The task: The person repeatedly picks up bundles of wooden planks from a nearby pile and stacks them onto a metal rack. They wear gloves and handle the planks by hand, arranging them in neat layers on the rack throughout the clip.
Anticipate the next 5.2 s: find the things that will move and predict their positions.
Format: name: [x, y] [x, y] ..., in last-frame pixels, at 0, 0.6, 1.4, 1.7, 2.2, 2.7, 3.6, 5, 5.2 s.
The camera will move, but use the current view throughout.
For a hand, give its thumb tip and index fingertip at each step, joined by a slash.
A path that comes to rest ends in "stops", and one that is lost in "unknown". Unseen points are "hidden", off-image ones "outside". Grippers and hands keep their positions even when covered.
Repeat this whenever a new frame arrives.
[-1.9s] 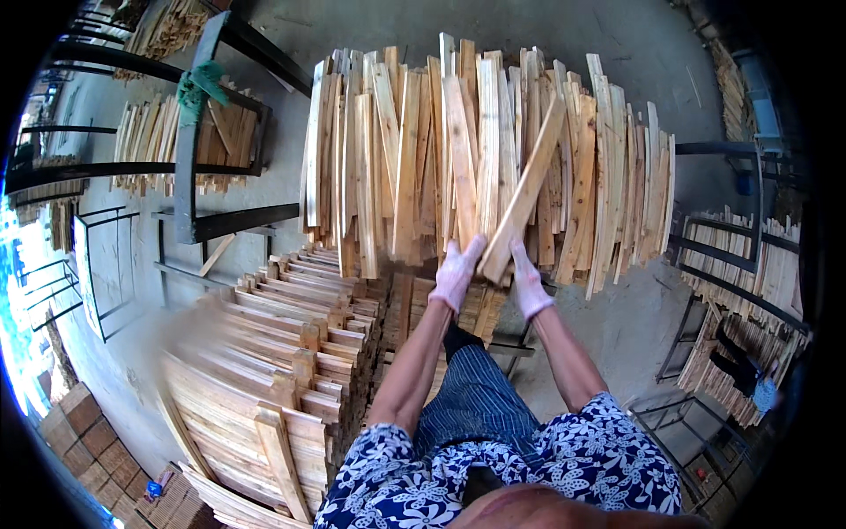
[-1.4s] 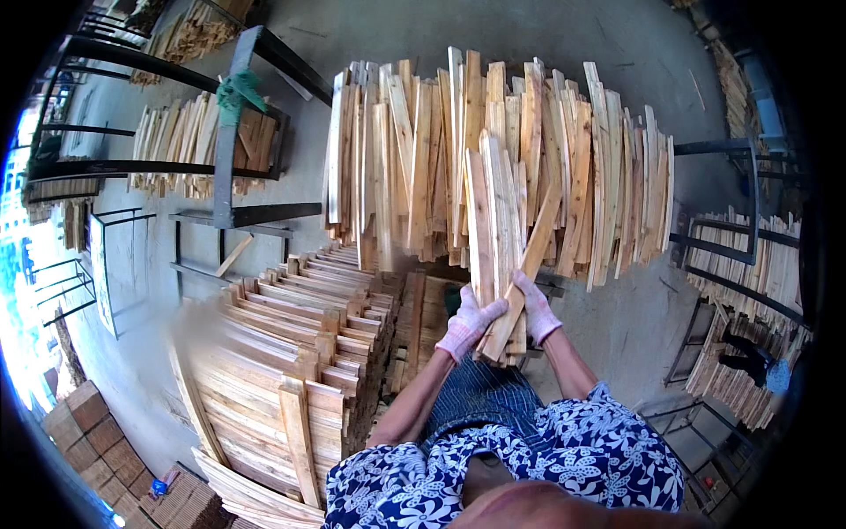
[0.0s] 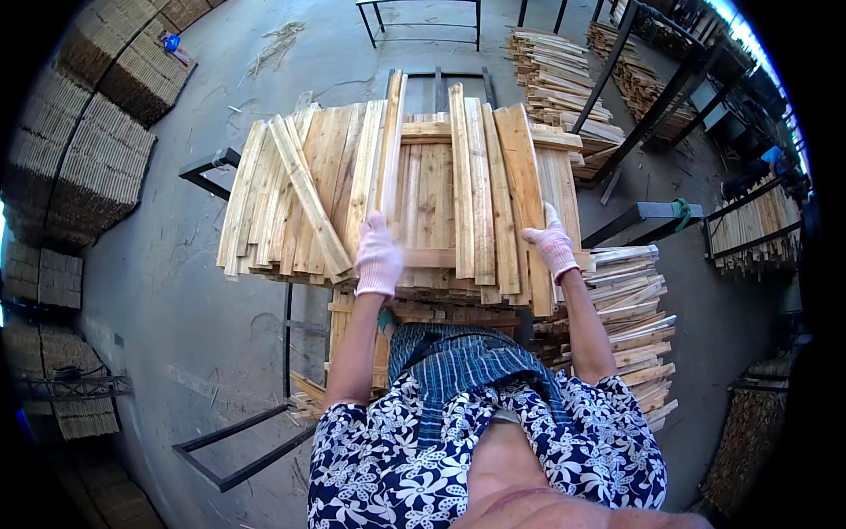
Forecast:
pale narrow wooden planks: [461, 179] [461, 179] [461, 179] [461, 179] [449, 176] [290, 194] [309, 191] [323, 194] [311, 182]
orange-brown wooden plank: [527, 198] [389, 178] [390, 168] [399, 177] [380, 175] [380, 175] [380, 175] hidden hidden
light yellow wooden planks: [386, 165] [372, 174] [373, 183] [373, 183] [373, 183] [373, 183] [373, 183] hidden hidden
yellowish wooden plank: [502, 196] [502, 196] [503, 199] [508, 197] [525, 199] [415, 183] [421, 186] stops
pale wooden plank: [481, 188] [481, 188] [481, 188] [481, 188] [481, 188] [481, 188] [481, 188] [443, 188] [419, 184]
left hand: [399, 246]/[377, 224] [381, 222]/[363, 202] [414, 225]/[402, 205] [422, 227]/[412, 211] [464, 190]/[444, 163] [301, 216]/[284, 187] [326, 199]/[290, 173] [333, 207]/[322, 165] [320, 201]/[308, 163]
right hand: [521, 232]/[541, 206] [390, 196]/[416, 185] [491, 202]/[525, 193] [506, 210]/[537, 187] [519, 207]/[544, 191] [419, 180]/[439, 174] [430, 200]/[435, 188] [435, 206]/[438, 197] [416, 201]/[414, 176]

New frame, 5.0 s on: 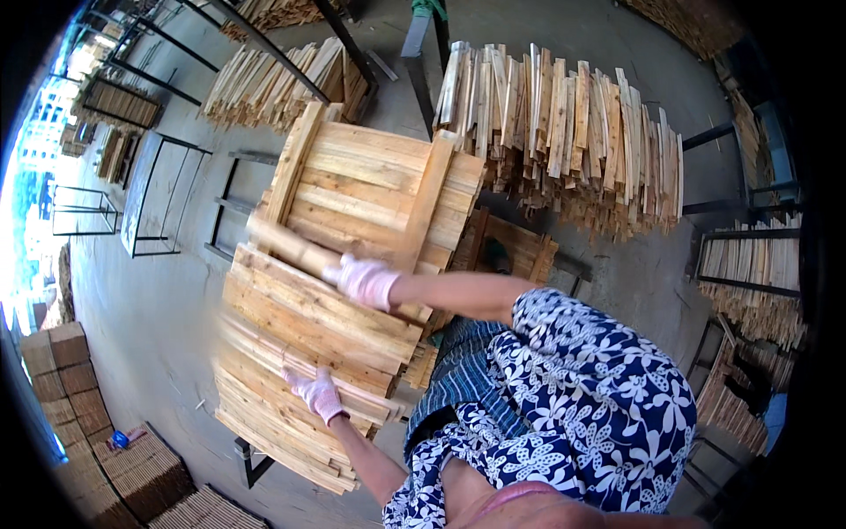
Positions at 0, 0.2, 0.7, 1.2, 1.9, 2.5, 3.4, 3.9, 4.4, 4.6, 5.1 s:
pale narrow wooden planks: [307, 376] [293, 382] [300, 386] [294, 408] [305, 387] [291, 363] [277, 417] [278, 416] [342, 492] [362, 461] [369, 448]
tan wooden plank: hidden hidden hidden [473, 113] [476, 67] [318, 350] [294, 313] [289, 306] [256, 347] [251, 349] [189, 345]
pale wooden plank: [330, 266] [320, 289] [297, 291] [297, 291] [297, 291] [297, 291] [297, 291] [297, 291] hidden hidden hidden
left hand: [321, 371]/[279, 369] [312, 381]/[274, 380] [322, 388]/[282, 393] [315, 410]/[278, 418] [318, 387]/[283, 395] [316, 365]/[313, 353] [269, 398]/[251, 409] [254, 397]/[239, 404] [335, 493]/[331, 486] [355, 458]/[355, 447] [387, 427]/[360, 439]
right hand: [345, 280]/[338, 272] [335, 298]/[312, 291] [515, 179]/[513, 171] [454, 169]/[477, 156] [514, 144]/[514, 123] [349, 373]/[330, 347] [394, 333]/[358, 315] [320, 324]/[287, 309] [278, 337]/[254, 345] [278, 336]/[251, 340] [207, 345]/[182, 351]

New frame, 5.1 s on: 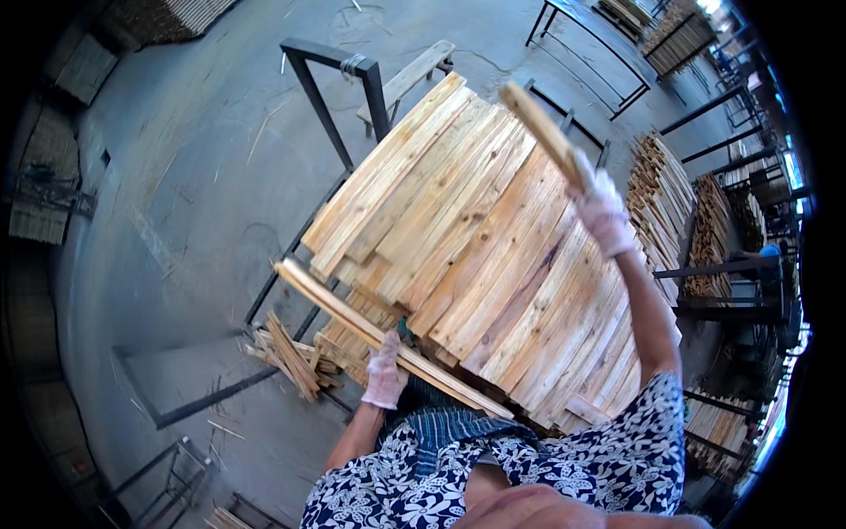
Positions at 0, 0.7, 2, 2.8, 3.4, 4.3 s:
pale narrow wooden planks: [390, 346] [381, 346] [384, 340] [414, 259] [443, 296] hidden
tan wooden plank: [562, 152] [520, 111] [535, 154] stops
left hand: [405, 357]/[396, 330] [397, 373]/[408, 347] [420, 358]/[413, 335] [436, 327]/[428, 309] [396, 287]/[427, 255] [549, 462]/[548, 454]
right hand: [566, 190]/[570, 151] [523, 124]/[521, 103] [334, 196]/[354, 191] [485, 346]/[478, 313] [467, 338]/[469, 310] [555, 482]/[549, 490]

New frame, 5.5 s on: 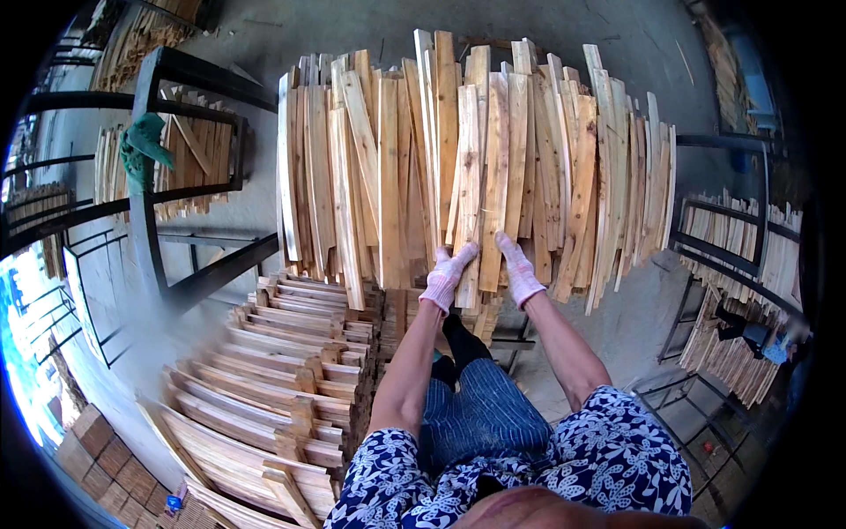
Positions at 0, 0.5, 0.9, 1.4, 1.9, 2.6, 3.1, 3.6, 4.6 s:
bundle of knotty wooden planks: [486, 179] [487, 193] [507, 253] [587, 364] [535, 355] [325, 430] outside outside outside
left hand: [476, 248]/[457, 250] [486, 257]/[460, 253] [491, 306]/[482, 292] [584, 370]/[562, 355] [531, 345]/[520, 326] outside/[278, 463] outside outside outside
right hand: [503, 237]/[511, 239] [501, 247]/[503, 242] [528, 302]/[520, 282] [633, 358]/[596, 350] [552, 317]/[532, 316] [379, 511]/[343, 429] outside outside/[191, 507] outside/[160, 511]

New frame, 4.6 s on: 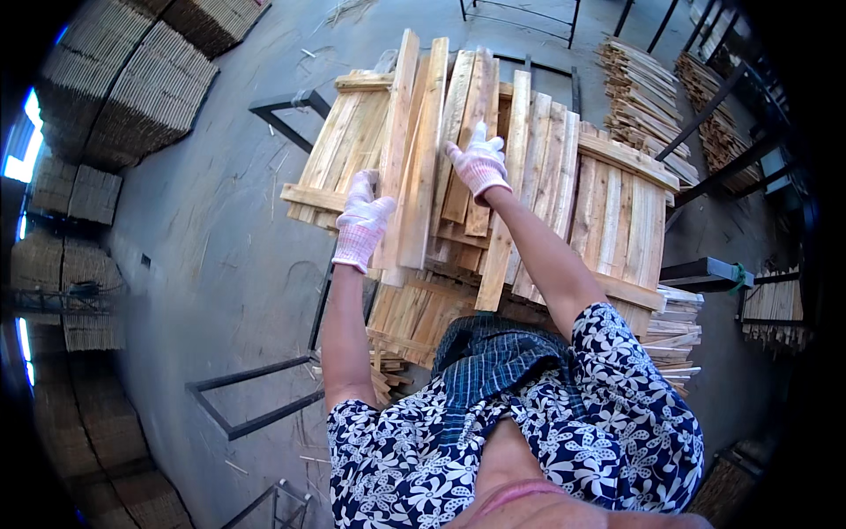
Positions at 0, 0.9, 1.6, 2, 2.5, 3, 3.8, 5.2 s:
bunch of long wooden planks: hidden [409, 162] [381, 162] [379, 158] [397, 156] [394, 161] [394, 161] [365, 161]
bunch of narrow wooden planks: [473, 139] [579, 206] [563, 199] [479, 132] [488, 159] [529, 176] [593, 224] [458, 138]
left hand: [389, 199]/[379, 177] [386, 195]/[379, 174] [355, 212]/[343, 187] [380, 208]/[366, 185] [426, 207]/[409, 181] [530, 259]/[507, 198] [564, 290]/[563, 257] [366, 209]/[350, 193]
right hand: [453, 147]/[489, 127] [571, 209]/[571, 201] [545, 219]/[570, 190] [460, 156]/[484, 118] [489, 159]/[503, 127] [544, 201]/[560, 155] [583, 244]/[609, 222] [445, 154]/[459, 116]

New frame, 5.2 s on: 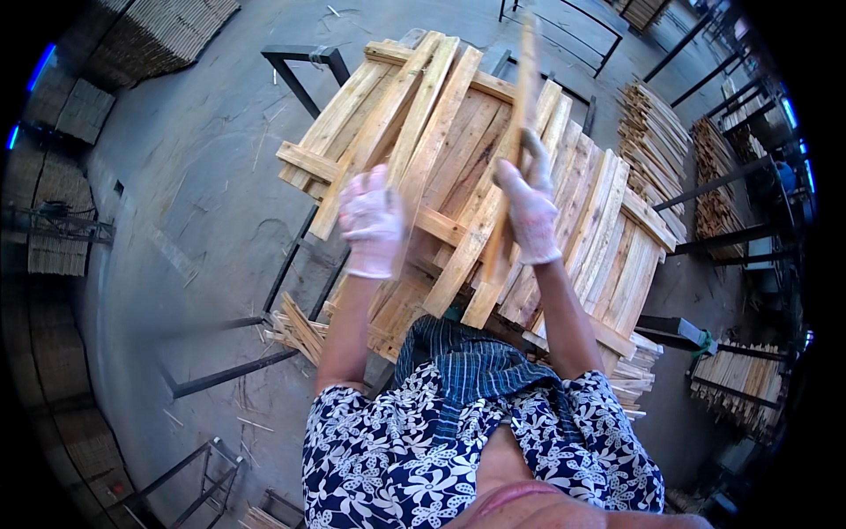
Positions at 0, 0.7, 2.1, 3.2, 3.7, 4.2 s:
bunch of long wooden planks: [403, 139] [420, 149] [505, 178] hidden hidden hidden
bunch of narrow wooden planks: [518, 152] [547, 191] [592, 245] hidden hidden hidden
left hand: [394, 192]/[381, 171] [413, 266]/[384, 218] [561, 281]/[571, 251] [592, 351]/[589, 331] [600, 363]/[595, 341] [601, 363]/[590, 355]
right hand: [503, 164]/[524, 129] [544, 216]/[560, 175] [576, 269]/[595, 260] [604, 389]/[605, 397] [597, 384]/[598, 398] [596, 391]/[593, 404]

